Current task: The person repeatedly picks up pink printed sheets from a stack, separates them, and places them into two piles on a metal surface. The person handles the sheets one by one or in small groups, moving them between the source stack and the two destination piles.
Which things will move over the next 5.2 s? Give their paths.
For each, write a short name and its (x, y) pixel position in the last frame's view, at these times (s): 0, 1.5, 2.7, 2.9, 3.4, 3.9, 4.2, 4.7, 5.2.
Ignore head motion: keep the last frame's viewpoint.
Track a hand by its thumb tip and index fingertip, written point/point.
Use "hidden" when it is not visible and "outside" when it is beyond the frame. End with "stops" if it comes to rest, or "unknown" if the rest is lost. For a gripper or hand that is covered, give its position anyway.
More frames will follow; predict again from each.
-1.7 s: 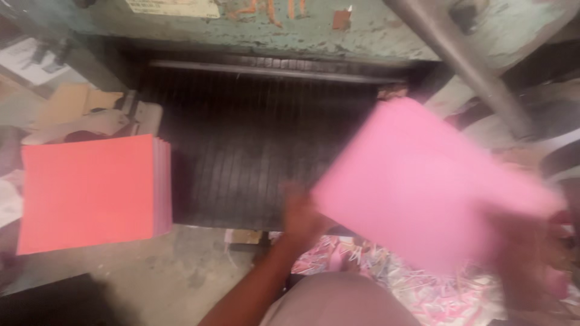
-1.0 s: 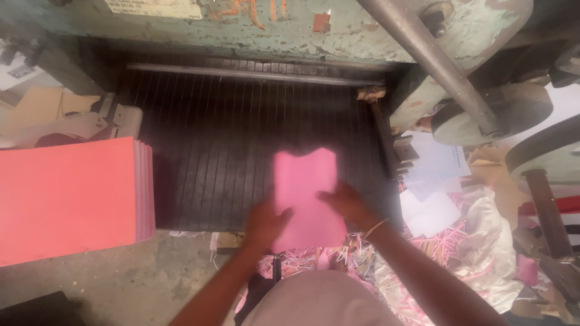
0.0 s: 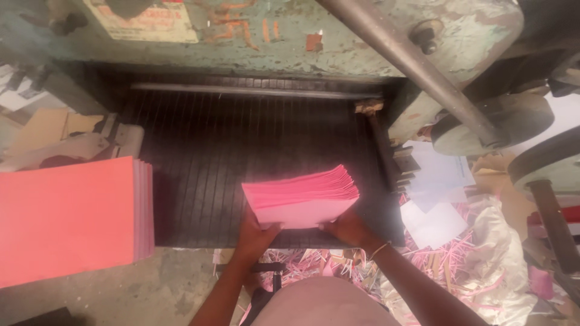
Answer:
hammer with dark handle: (380, 138) (331, 165) (340, 214) (344, 208) (339, 197) (324, 168) (321, 154) (329, 141) (379, 138)
thick stack of pink printed sheets: (300, 199) (285, 191) (276, 183) (275, 182) (280, 186) (280, 186) (278, 187) (272, 188) (290, 198)
left hand: (280, 222)/(263, 198) (268, 209)/(262, 198) (266, 207)/(259, 196) (265, 207)/(258, 195) (268, 208)/(264, 198) (268, 208)/(261, 196) (267, 208)/(259, 196) (260, 208)/(252, 196) (267, 236)/(281, 215)
right hand: (319, 223)/(319, 218) (337, 179)/(348, 186) (348, 224)/(360, 231) (354, 230)/(366, 233) (348, 217)/(360, 222) (331, 182)/(342, 184) (326, 168)/(340, 175) (336, 155)/(353, 160) (343, 154)/(320, 173)

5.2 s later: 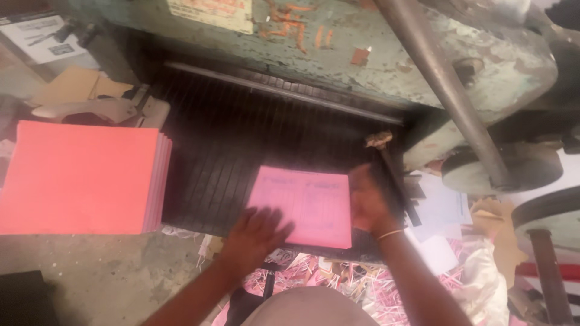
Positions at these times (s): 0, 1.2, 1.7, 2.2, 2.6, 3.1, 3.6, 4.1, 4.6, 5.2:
thick stack of pink printed sheets: (302, 206) (338, 205) (359, 219) (369, 229) stops
bundle of pink printed sheets: hidden hidden hidden (294, 209) (269, 215) (260, 214) (276, 208) (258, 180) (269, 208) (255, 222)
left hand: (271, 239)/(289, 222) (298, 213)/(292, 193) (334, 220)/(331, 208) (263, 204)/(264, 197) (232, 219)/(235, 212) (228, 213)/(230, 206) (236, 208)/(236, 197) (221, 193)/(211, 183) (240, 211)/(241, 210) (228, 218)/(227, 217)
right hand: (357, 177)/(331, 190) (362, 224)/(375, 208) (390, 224)/(403, 203) (331, 202)/(334, 195) (350, 183)/(370, 166) (356, 135)/(353, 134) (292, 177)/(301, 160) (288, 180)/(293, 166) (277, 182)/(276, 167) (268, 193)/(265, 183)

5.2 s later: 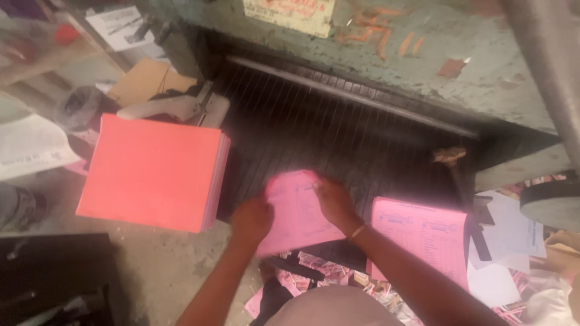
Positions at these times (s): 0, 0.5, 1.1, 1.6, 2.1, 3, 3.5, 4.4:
bundle of pink printed sheets: (299, 212) (299, 211) (295, 217) (324, 173) (310, 161) (310, 174) stops
left hand: (273, 204)/(271, 203) (292, 186)/(290, 163) (293, 188)/(300, 165) (296, 179)/(292, 168) (282, 205)/(278, 191) (339, 214)/(332, 188) (330, 202)/(329, 183) (328, 201)/(326, 181)
right hand: (316, 186)/(314, 175) (327, 194)/(327, 189) (323, 195)/(319, 181) (343, 182)/(343, 176) (340, 199)/(347, 186) (339, 199)/(346, 207) (332, 190)/(338, 201) (330, 188)/(334, 196)

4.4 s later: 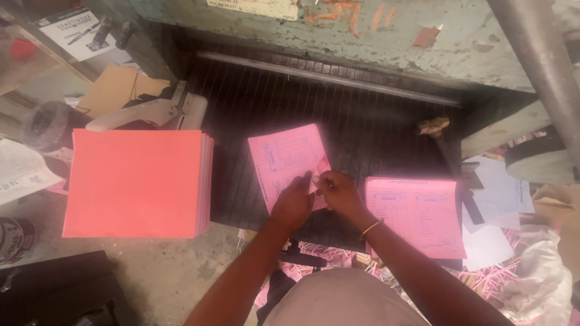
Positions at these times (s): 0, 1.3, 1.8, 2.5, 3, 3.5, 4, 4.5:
fanned bundle of pink printed sheets: hidden (266, 192) (269, 204) (271, 214) (271, 211) (279, 209) (268, 197) (264, 187)
left hand: (314, 194)/(310, 173) (253, 179)/(242, 186) (255, 196)/(226, 192) (252, 210)/(229, 204) (260, 244)/(267, 251) (255, 234)/(252, 215) (256, 226)/(260, 227) (266, 222)/(270, 206)
right hand: (314, 180)/(320, 188) (321, 225)/(321, 225) (326, 227)/(330, 227) (244, 198)/(235, 169) (279, 246)/(264, 214) (292, 219)/(282, 210) (294, 249)/(270, 214) (293, 207)/(294, 205)

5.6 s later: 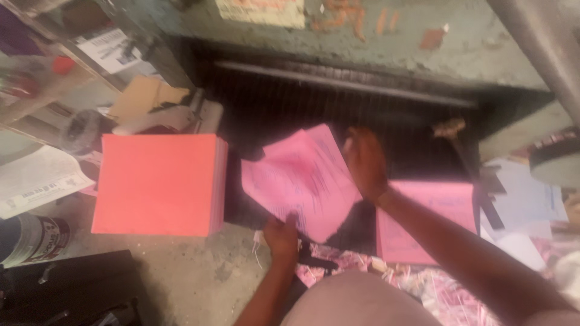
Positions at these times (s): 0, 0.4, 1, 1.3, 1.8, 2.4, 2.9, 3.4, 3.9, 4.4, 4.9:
bundle of pink printed sheets: (313, 143) (313, 143) (313, 143) (313, 143) (313, 143) (313, 143) (298, 174) (306, 178) (322, 170) (311, 163) (314, 173)
fanned bundle of pink printed sheets: (304, 187) (303, 191) (292, 178) (291, 175) (310, 192) (203, 187) (184, 183) stops
left hand: (296, 212)/(292, 215) (294, 212)/(291, 218) (292, 205)/(288, 204) (310, 206)/(317, 207) (260, 213)/(248, 212) (162, 278)/(190, 251) (283, 240)/(262, 224) (290, 195)/(289, 190) (295, 195)/(290, 178) (293, 203)/(277, 191) (351, 216)/(338, 192)
right hand: (340, 143)/(348, 141) (339, 122)/(351, 116) (348, 156)/(347, 143) (330, 188)/(323, 180) (350, 177)/(351, 167) (241, 180)/(236, 176) (314, 169)/(326, 143) (338, 181)/(347, 162) (343, 182)/(339, 173) (349, 192)/(348, 189) (348, 198)/(358, 202)

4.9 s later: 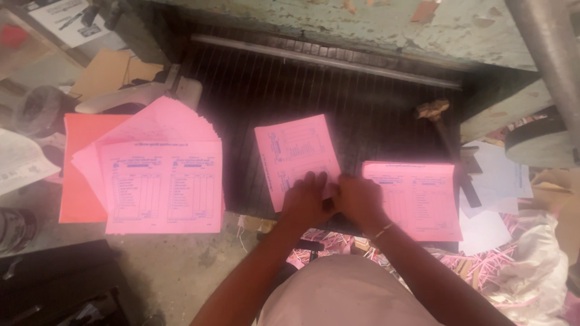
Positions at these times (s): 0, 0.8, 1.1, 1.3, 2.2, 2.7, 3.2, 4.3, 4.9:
bundle of pink printed sheets: (297, 161) (294, 160) (295, 160) (295, 161) (288, 160) (277, 185) (278, 193) (286, 191) (279, 181)
left hand: (335, 204)/(322, 180) (323, 187)/(316, 163) (322, 185)/(315, 165) (322, 188)/(313, 162) (250, 175)/(269, 169) (253, 203)/(242, 206) (256, 203)/(240, 205) (263, 222)/(269, 229) (281, 224)/(282, 199)
right hand: (332, 187)/(342, 190) (321, 175)/(329, 179) (320, 174)/(327, 180) (318, 174)/(324, 182) (309, 199)/(313, 196) (327, 215)/(324, 217) (328, 218)/(330, 221) (300, 250)/(279, 210) (301, 197)/(303, 193)

